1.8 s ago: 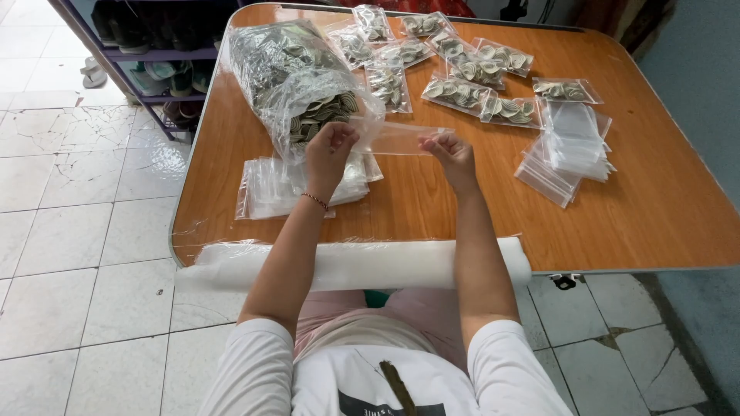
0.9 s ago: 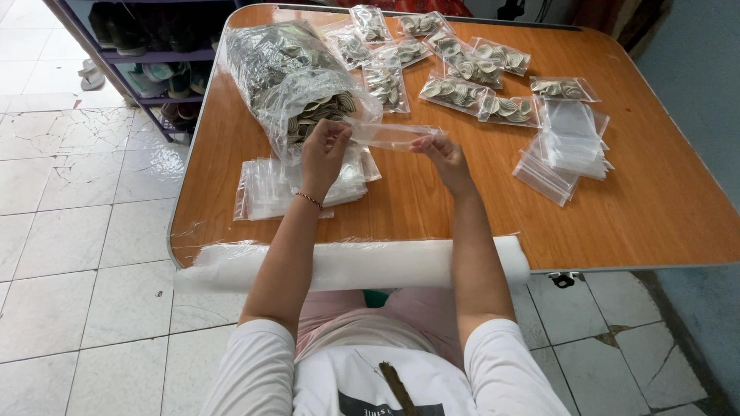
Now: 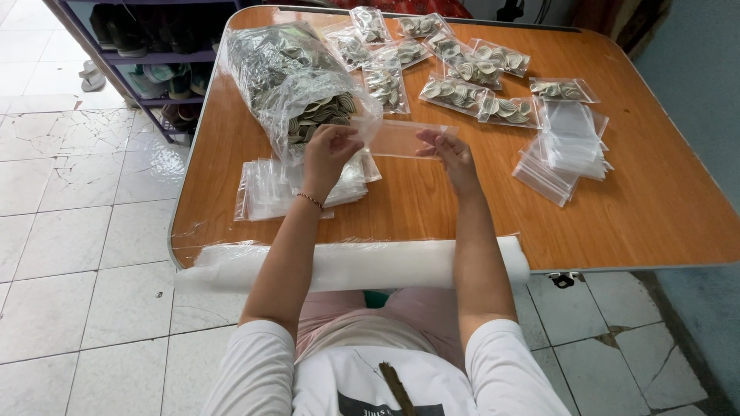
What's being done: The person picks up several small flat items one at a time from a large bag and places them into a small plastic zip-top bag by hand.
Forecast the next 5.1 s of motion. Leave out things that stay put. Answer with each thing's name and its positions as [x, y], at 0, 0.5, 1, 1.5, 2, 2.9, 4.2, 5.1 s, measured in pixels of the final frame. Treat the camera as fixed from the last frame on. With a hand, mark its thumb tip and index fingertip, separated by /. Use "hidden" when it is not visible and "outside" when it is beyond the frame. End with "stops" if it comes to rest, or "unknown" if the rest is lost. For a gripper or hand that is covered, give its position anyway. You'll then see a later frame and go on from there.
small clear zip-top bag: [400, 139] [400, 138] [398, 140] [403, 138] [408, 139] [415, 140] [398, 164] [367, 146]
left hand: [364, 145]/[356, 133] [357, 140]/[354, 135] [360, 144]/[347, 132] [357, 136]/[354, 136] [367, 145]/[361, 134] [371, 144]/[372, 144] [408, 207]/[402, 140] [398, 180]/[367, 121]
right hand: [438, 135]/[425, 132] [437, 138]/[427, 131] [433, 140]/[426, 126] [447, 133]/[427, 138] [477, 127]/[435, 135] [456, 128]/[447, 129] [413, 152]/[399, 145] [465, 133]/[443, 125]

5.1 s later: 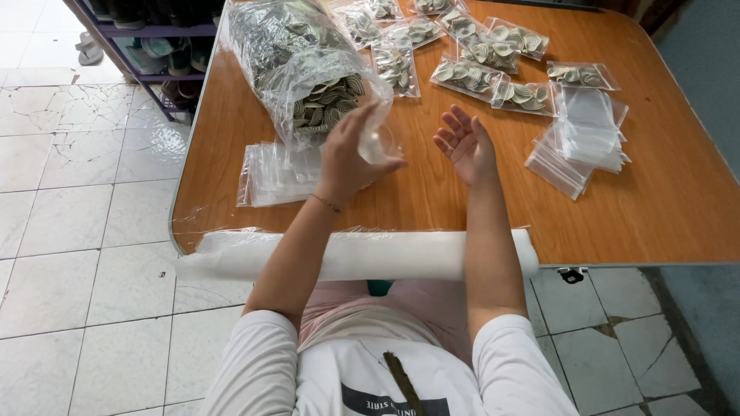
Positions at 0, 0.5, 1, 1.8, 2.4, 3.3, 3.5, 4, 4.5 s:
small clear zip-top bag: [376, 129] [235, 121] [247, 122] [274, 138] [346, 177] [297, 152] [274, 136] [282, 137] [283, 139]
thin curved cracker fragment: hidden hidden hidden [311, 109] [408, 95] [333, 185] [318, 162] stops
left hand: [407, 167]/[376, 103] [193, 133]/[238, 71] [213, 129]/[250, 77] [242, 125]/[273, 82] [329, 125]/[385, 131] [243, 126]/[318, 98] [208, 121]/[271, 78] [227, 117]/[283, 83] [226, 118]/[282, 82]
right hand: [478, 118]/[455, 108] [418, 134]/[415, 127] [322, 119]/[314, 101] [320, 113]/[323, 108] [424, 79]/[419, 63] [402, 91]/[394, 95] [381, 104]/[376, 96] [356, 103]/[350, 90] [365, 106]/[355, 103]

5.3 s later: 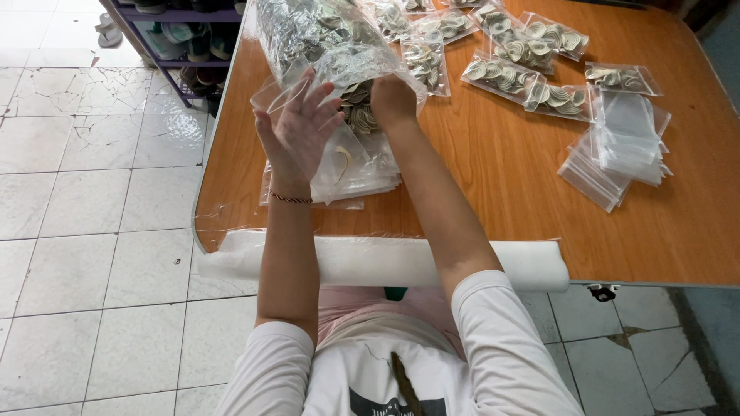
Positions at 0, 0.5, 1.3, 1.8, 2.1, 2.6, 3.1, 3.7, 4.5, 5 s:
small clear zip-top bag: [311, 133] [311, 137] [311, 136] [311, 136] [316, 136] [374, 163] [375, 166] [351, 148] [369, 79] [294, 60]
thin curved cracker fragment: [347, 162] [346, 165] [347, 163] [347, 163] [353, 164] [373, 198] [372, 200] hidden hidden hidden
round spiral-striped cracker: hidden hidden hidden hidden [379, 98] [388, 89] [378, 123] [371, 173] [378, 123] [334, 99]
left hand: [256, 111]/[312, 75] [259, 112]/[315, 76] [259, 110]/[316, 74] [258, 113]/[314, 75] [262, 112]/[318, 74] [347, 136]/[404, 119] [354, 140]/[402, 125] [292, 126]/[360, 89] [385, 132]/[380, 104] [338, 99]/[327, 79]
right hand: [385, 90]/[381, 99] [379, 87]/[379, 95] [375, 85]/[377, 91] [376, 84]/[380, 84] [382, 100]/[381, 100] [402, 91]/[410, 87] [395, 114]/[395, 115] [391, 133]/[380, 129] [402, 111]/[402, 107] [413, 104]/[409, 105]

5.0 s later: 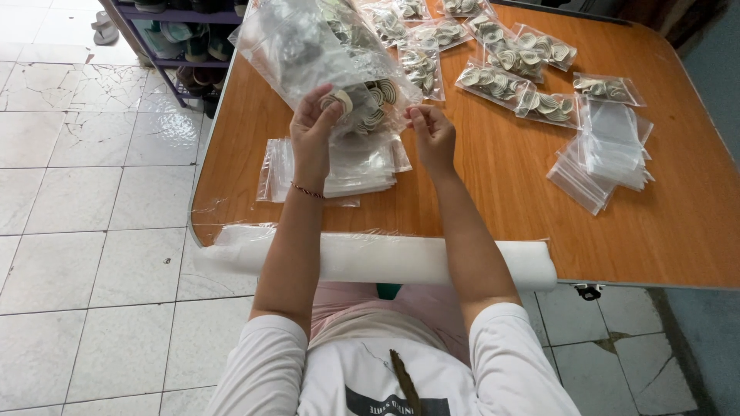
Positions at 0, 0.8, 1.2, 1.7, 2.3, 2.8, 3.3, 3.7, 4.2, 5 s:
small clear zip-top bag: [298, 64] [259, 64] [257, 67] [263, 65] [268, 65] [325, 67] [415, 120] [428, 133] [429, 137] [418, 141]
round spiral-striped cracker: [336, 103] [310, 102] [309, 103] [314, 103] [317, 103] [348, 113] [386, 145] hidden hidden hidden
pointed spiral-striped cracker: hidden hidden hidden hidden hidden [386, 107] [479, 95] [491, 107] [488, 107] [480, 109]
left hand: [341, 103]/[330, 83] [310, 99]/[295, 86] [310, 99]/[296, 87] [317, 101]/[301, 87] [320, 101]/[304, 88] [357, 115]/[344, 99] [395, 154]/[398, 142] [404, 162]/[408, 148] stops
right hand: [413, 110]/[408, 111] [365, 154]/[367, 127] [377, 138]/[377, 124] [382, 104]/[381, 85] [379, 114]/[370, 104] [393, 114]/[391, 109] [486, 102]/[496, 89] [494, 110]/[505, 109] [496, 111]/[502, 111] [490, 111]/[496, 113]

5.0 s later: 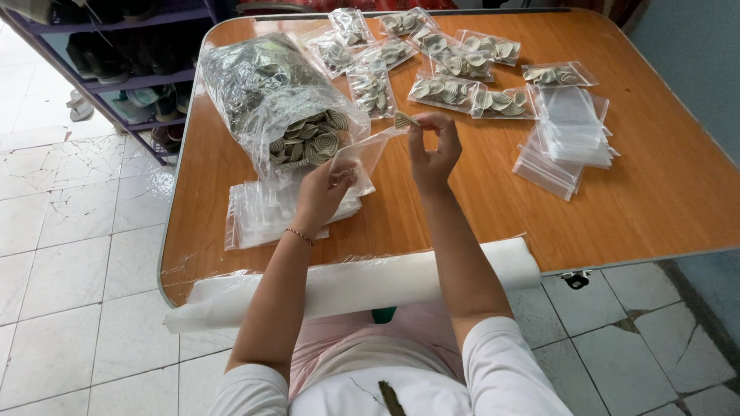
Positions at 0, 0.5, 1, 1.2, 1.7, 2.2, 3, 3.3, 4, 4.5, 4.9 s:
small clear zip-top bag: [363, 159] [368, 152] [367, 157] [366, 157] [366, 155] [368, 153] [365, 152] [368, 152] [367, 137] [274, 110] [214, 108]
round spiral-striped cracker: hidden hidden hidden hidden hidden hidden hidden hidden hidden [292, 145] [254, 138]
pointed spiral-striped cracker: [405, 120] [399, 122] [390, 132] [386, 134] [381, 133] [382, 131] [372, 138] [374, 138] [357, 159] [294, 130] [253, 126]
left hand: [353, 177]/[353, 166] [358, 179]/[358, 165] [359, 180]/[357, 166] [357, 179]/[355, 166] [355, 179]/[355, 163] [356, 176]/[357, 160] [356, 175]/[359, 162] [356, 174]/[359, 161] [352, 170]/[353, 155] [287, 149]/[283, 135] [257, 146]/[247, 134]
right hand: [414, 120]/[420, 121] [409, 118]/[409, 120] [405, 126]/[401, 125] [401, 128]/[395, 125] [381, 130]/[387, 125] [385, 128]/[393, 129] [374, 135]/[385, 135] [377, 130]/[384, 133] [395, 122]/[411, 103] [379, 126]/[376, 122] [339, 160]/[334, 151]

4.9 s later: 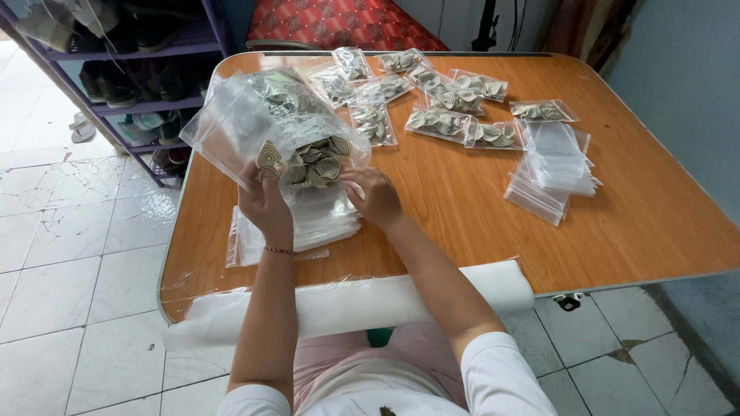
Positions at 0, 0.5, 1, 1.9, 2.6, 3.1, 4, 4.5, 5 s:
small clear zip-top bag: [235, 136] [239, 131] [237, 130] [323, 145] [367, 168] [367, 175] [375, 202] [368, 203] [367, 202]
round spiral-striped cracker: [269, 165] [273, 164] [273, 164] [322, 177] [340, 196] [352, 205] [373, 220] [366, 219] [363, 220]
pointed spiral-striped cracker: [269, 154] [273, 153] [272, 152] [325, 165] [350, 189] [340, 189] [380, 215] [370, 213] [366, 212]
oval spiral-striped cracker: hidden hidden hidden [396, 136] [416, 142] [402, 144] [383, 158] [392, 163] [385, 170]
left hand: [272, 172]/[263, 161] [273, 170]/[264, 160] [275, 169]/[266, 157] [314, 183]/[316, 169] [341, 199]/[348, 186] [339, 198]/[345, 185] [368, 200]/[370, 180] [356, 193]/[353, 176] [355, 193]/[356, 172]
right hand: [345, 187]/[341, 179] [328, 192]/[329, 174] [329, 172]/[330, 166] [409, 138]/[408, 140] [422, 139]/[418, 140] [414, 141]/[409, 143] [385, 159]/[387, 150] [390, 159]/[386, 158] [392, 164]/[385, 161]

